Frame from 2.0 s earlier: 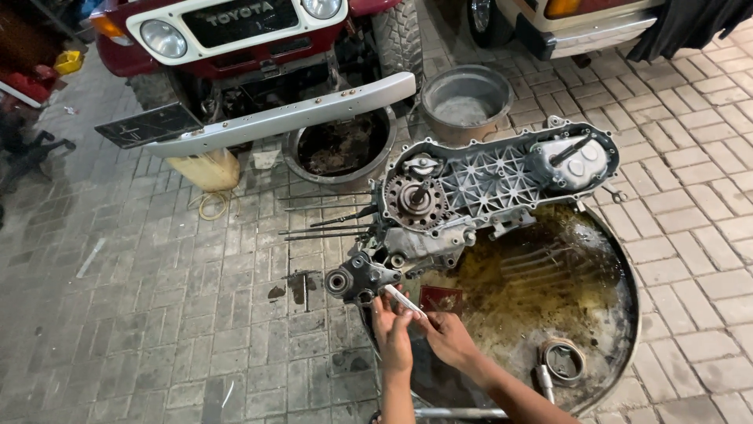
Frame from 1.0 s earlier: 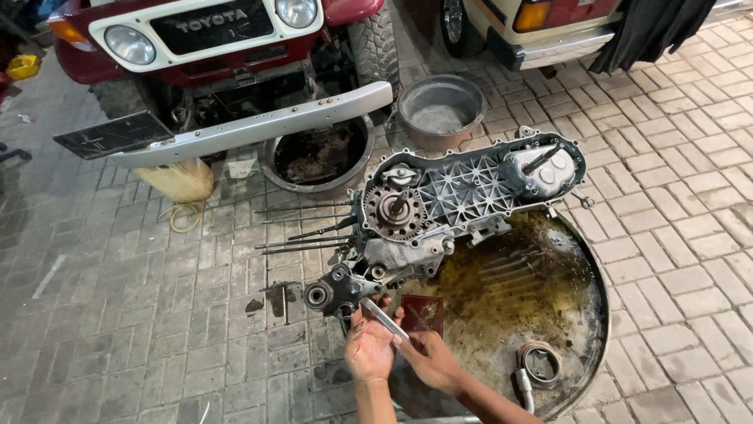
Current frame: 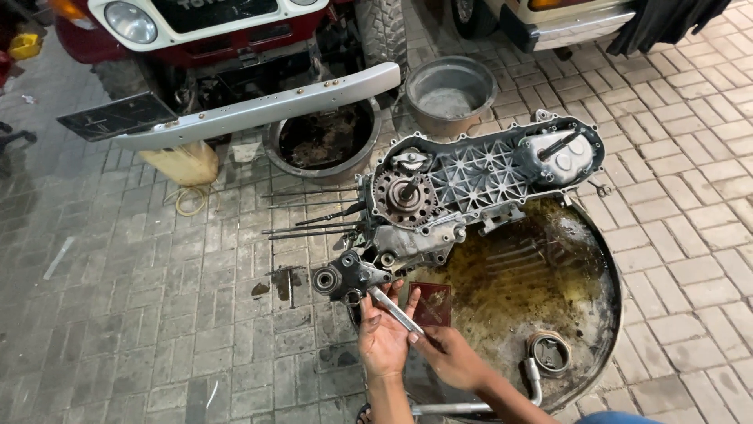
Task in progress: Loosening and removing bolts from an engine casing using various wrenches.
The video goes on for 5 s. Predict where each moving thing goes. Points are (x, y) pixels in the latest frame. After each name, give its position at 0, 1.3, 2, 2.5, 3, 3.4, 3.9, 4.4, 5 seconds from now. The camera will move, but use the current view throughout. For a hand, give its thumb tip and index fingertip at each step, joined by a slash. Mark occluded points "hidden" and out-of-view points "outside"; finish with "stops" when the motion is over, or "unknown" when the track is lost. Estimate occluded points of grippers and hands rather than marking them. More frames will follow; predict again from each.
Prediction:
silver ring spanner: (404, 318) (428, 332) (416, 334) (423, 333) (422, 332) (420, 328) (414, 330) (415, 332) (414, 337)
L-shaped socket wrench: (471, 409) (478, 409) (578, 365) (528, 334) (456, 321) (435, 354) (431, 349) (435, 284) (432, 344)
left hand: (378, 315)/(373, 293) (388, 316)/(372, 306) (365, 305)/(369, 304) (380, 317)/(369, 309) (346, 312)/(363, 299) (347, 303)/(366, 287) (340, 299)/(364, 287) (346, 300)/(366, 286) (341, 304)/(361, 295)
right hand: (412, 338)/(424, 358) (528, 399)/(547, 408) (567, 384)/(587, 403) (530, 342)/(537, 356) (366, 274)/(378, 287) (363, 278)/(379, 291) (342, 286)/(365, 293) (338, 253)/(351, 256) (365, 262)/(376, 289)

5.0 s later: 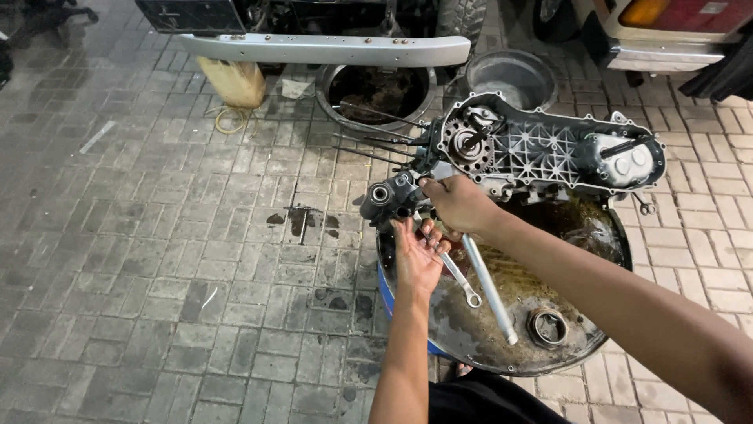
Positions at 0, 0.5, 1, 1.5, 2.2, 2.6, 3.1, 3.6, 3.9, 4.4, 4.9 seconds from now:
L-shaped socket wrench: (478, 263) (524, 197) (492, 254) (464, 277) (499, 246) (504, 238) (482, 261) (505, 161) (497, 239) (493, 253) (545, 212)
right hand: (432, 184)/(436, 209) (419, 205)/(440, 208) (428, 187)/(436, 214) (421, 193)/(424, 214) (429, 182)/(438, 202) (424, 181)/(449, 200) (420, 186)/(433, 201) (416, 203)/(438, 198) (422, 181)/(436, 201) (422, 187)/(434, 211) (416, 201)/(437, 207)

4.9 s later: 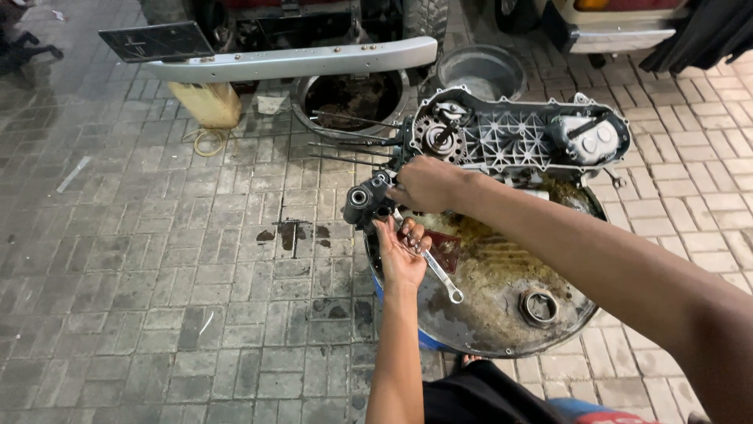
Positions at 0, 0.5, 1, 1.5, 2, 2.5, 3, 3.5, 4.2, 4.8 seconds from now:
L-shaped socket wrench: (515, 194) (480, 223) (469, 244) (457, 129) (476, 232) (470, 238) (469, 244) (490, 158) (473, 236) (456, 261)
right hand: (393, 198)/(415, 202) (399, 170)/(412, 187) (394, 188)/(412, 206) (395, 202)/(415, 190) (392, 191)/(407, 199) (400, 179)/(415, 194) (388, 187)/(410, 199) (385, 189)/(419, 197) (407, 190)/(417, 204) (393, 194)/(408, 209)

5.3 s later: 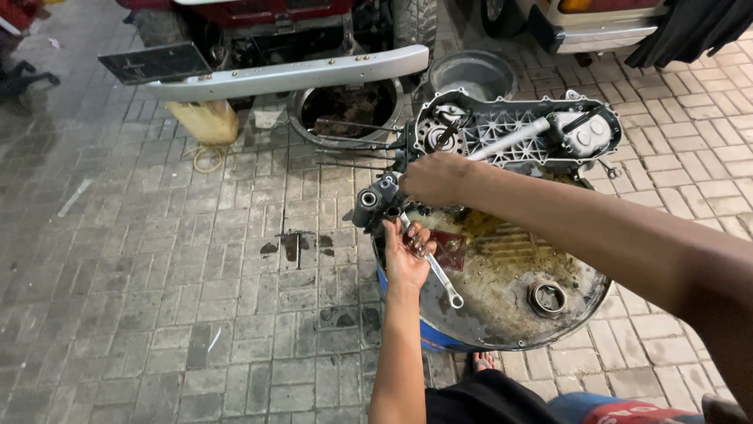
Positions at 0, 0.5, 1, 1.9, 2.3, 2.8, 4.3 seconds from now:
L-shaped socket wrench: (489, 150) (489, 240) (463, 256) (456, 262) (480, 215) (448, 130) (501, 255)
right hand: (418, 199)/(428, 192) (411, 194)/(421, 190) (408, 192)/(417, 193) (413, 197)/(419, 210) (400, 195)/(423, 203) (412, 192)/(421, 182) (508, 260)/(496, 276)

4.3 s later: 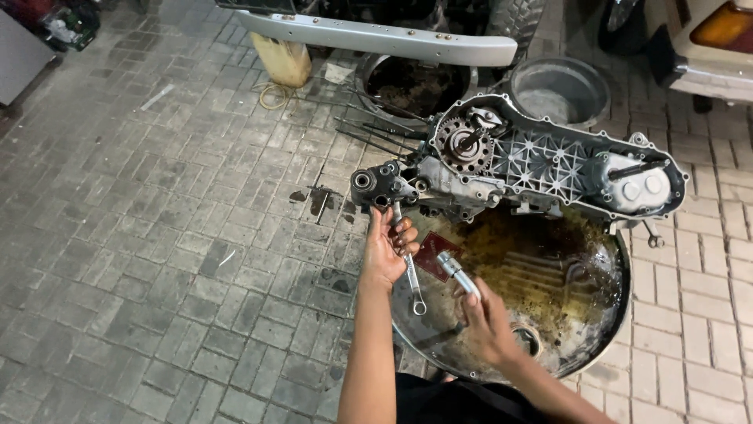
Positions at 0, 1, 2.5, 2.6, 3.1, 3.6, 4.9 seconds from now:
L-shaped socket wrench: (466, 284) (449, 277) (435, 269) (438, 268) (408, 180) (450, 263) (473, 132)
left hand: (374, 205)/(393, 219) (374, 206)/(390, 213) (394, 222)/(386, 218) stops
right hand: (469, 292)/(454, 303) (404, 182)/(407, 201) (408, 183)/(404, 203) (410, 181)/(407, 203) (401, 182)/(407, 201) (399, 180)/(402, 202) (400, 181)/(419, 172)

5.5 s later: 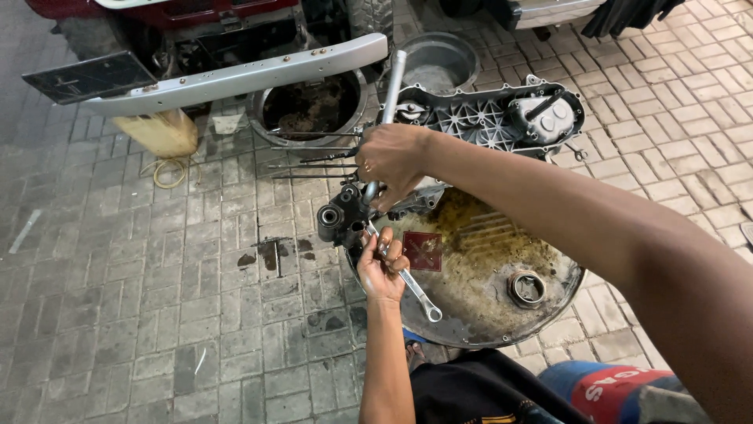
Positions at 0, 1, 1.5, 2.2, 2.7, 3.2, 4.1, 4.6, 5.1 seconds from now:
L-shaped socket wrench: (387, 118) (346, 121) (357, 111) (483, 253) (424, 278) (428, 273) (419, 137) (369, 117) (325, 125)
right hand: (375, 205)/(384, 179) (358, 159)/(354, 159) (363, 180)/(374, 168) (413, 199)/(417, 220) (377, 208)/(388, 226) (375, 204)/(378, 222) (367, 211)/(396, 188) (373, 211)/(384, 174) (375, 204)/(374, 173)

